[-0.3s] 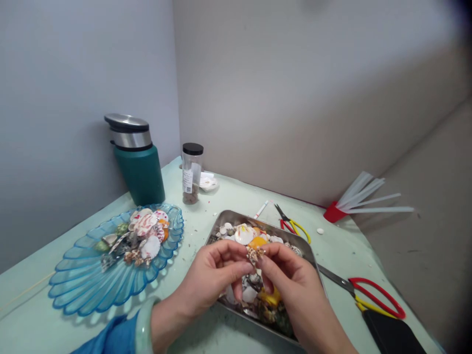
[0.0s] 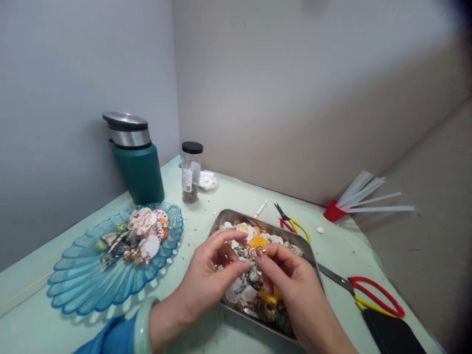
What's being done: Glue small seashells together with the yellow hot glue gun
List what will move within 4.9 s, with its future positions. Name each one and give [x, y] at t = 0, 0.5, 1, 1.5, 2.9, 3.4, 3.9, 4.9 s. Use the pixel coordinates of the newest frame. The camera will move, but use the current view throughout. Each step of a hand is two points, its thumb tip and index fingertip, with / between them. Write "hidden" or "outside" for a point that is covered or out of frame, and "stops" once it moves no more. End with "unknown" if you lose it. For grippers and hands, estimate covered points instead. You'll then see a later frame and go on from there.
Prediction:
left hand: [249, 260]/[248, 237] [250, 264]/[254, 248] [245, 252]/[249, 246] [247, 256]/[245, 242] [242, 260]/[249, 249] [241, 255]/[246, 245] [248, 264]/[252, 262] [248, 254]/[244, 248]
right hand: [255, 253]/[262, 268] [252, 255]/[262, 274] [253, 255]/[260, 272] [252, 256]/[260, 271] [251, 255]/[254, 269] [251, 257]/[254, 270] [251, 257]/[257, 273] [253, 259]/[256, 246]

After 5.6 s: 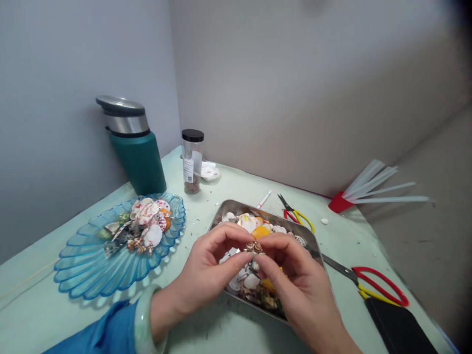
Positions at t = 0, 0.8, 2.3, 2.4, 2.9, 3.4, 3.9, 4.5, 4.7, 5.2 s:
left hand: [251, 252]/[255, 244] [253, 253]/[256, 238] [251, 247]/[248, 243] [252, 249]/[250, 247] [248, 245]/[246, 245] [247, 246]/[246, 245] [250, 246]/[247, 246] [248, 243]/[245, 244] [248, 243]/[246, 244] [250, 247]/[247, 247]
right hand: [259, 255]/[256, 249] [263, 252]/[260, 240] [269, 251]/[267, 244] [268, 252]/[266, 246] [263, 249]/[261, 248] [264, 249]/[260, 252] [261, 246]/[260, 251] [261, 247]/[260, 249] [262, 248]/[259, 248] [263, 245]/[262, 252]

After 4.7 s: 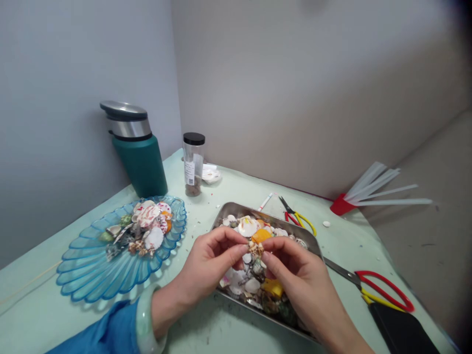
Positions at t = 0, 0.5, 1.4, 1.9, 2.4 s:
yellow hot glue gun: [274, 287] [274, 287] [274, 287] [274, 287] [287, 282]
small glued seashell cluster: [255, 249] [256, 247] [253, 244] [253, 244] [249, 241]
right hand: [263, 251]/[260, 252] [264, 248]/[263, 255] [263, 251]/[259, 256] [265, 251]/[259, 251] [297, 295]/[292, 277]

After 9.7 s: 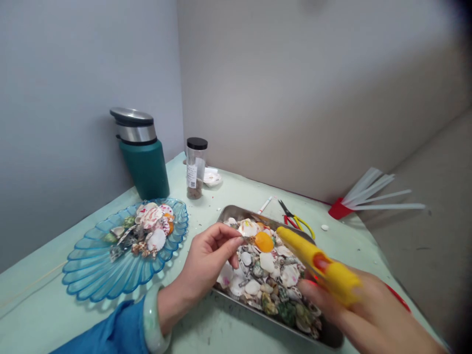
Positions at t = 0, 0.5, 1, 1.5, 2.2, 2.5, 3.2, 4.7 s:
yellow hot glue gun: [324, 270] [278, 291] [274, 286] stops
small glued seashell cluster: [249, 239] [240, 227] [234, 231] [244, 236] [246, 237] [248, 241] [250, 244] [255, 248]
small brown and white seashell: hidden hidden hidden [276, 244] [272, 244] [268, 245] [256, 246] hidden
left hand: [242, 239]/[240, 240] [236, 230]/[232, 230] [233, 231]/[230, 232] [239, 236]/[235, 238] [240, 238]/[237, 240] [243, 242]/[241, 242] [249, 248]/[246, 251] [254, 247]/[249, 252]
right hand: [296, 287]/[306, 292] [274, 265]/[276, 262] [237, 255]/[238, 252] [274, 243]/[270, 248] [278, 237]/[266, 235] [274, 247]/[267, 245] [270, 258]/[259, 253] [256, 250]/[257, 255]

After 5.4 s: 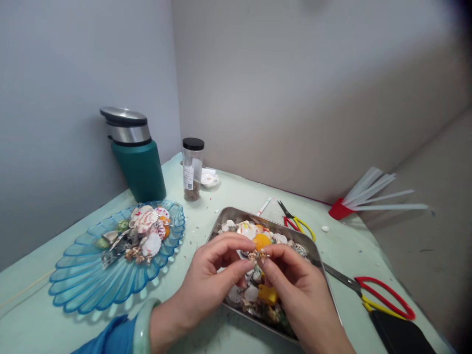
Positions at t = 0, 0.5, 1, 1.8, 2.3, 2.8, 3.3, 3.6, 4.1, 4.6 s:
left hand: [254, 262]/[257, 253] [252, 255]/[254, 249] [254, 262]/[255, 254] [252, 268]/[255, 254] [247, 262]/[253, 253] [252, 256]/[252, 247] [255, 257]/[253, 252] [253, 254]/[248, 247] [252, 257]/[252, 250] [253, 260]/[253, 252]
right hand: [261, 258]/[259, 263] [259, 260]/[257, 266] [258, 258]/[257, 265] [256, 258]/[263, 274] [253, 259]/[258, 275] [263, 260]/[258, 255] [262, 261]/[256, 257] [261, 259]/[256, 251] stops

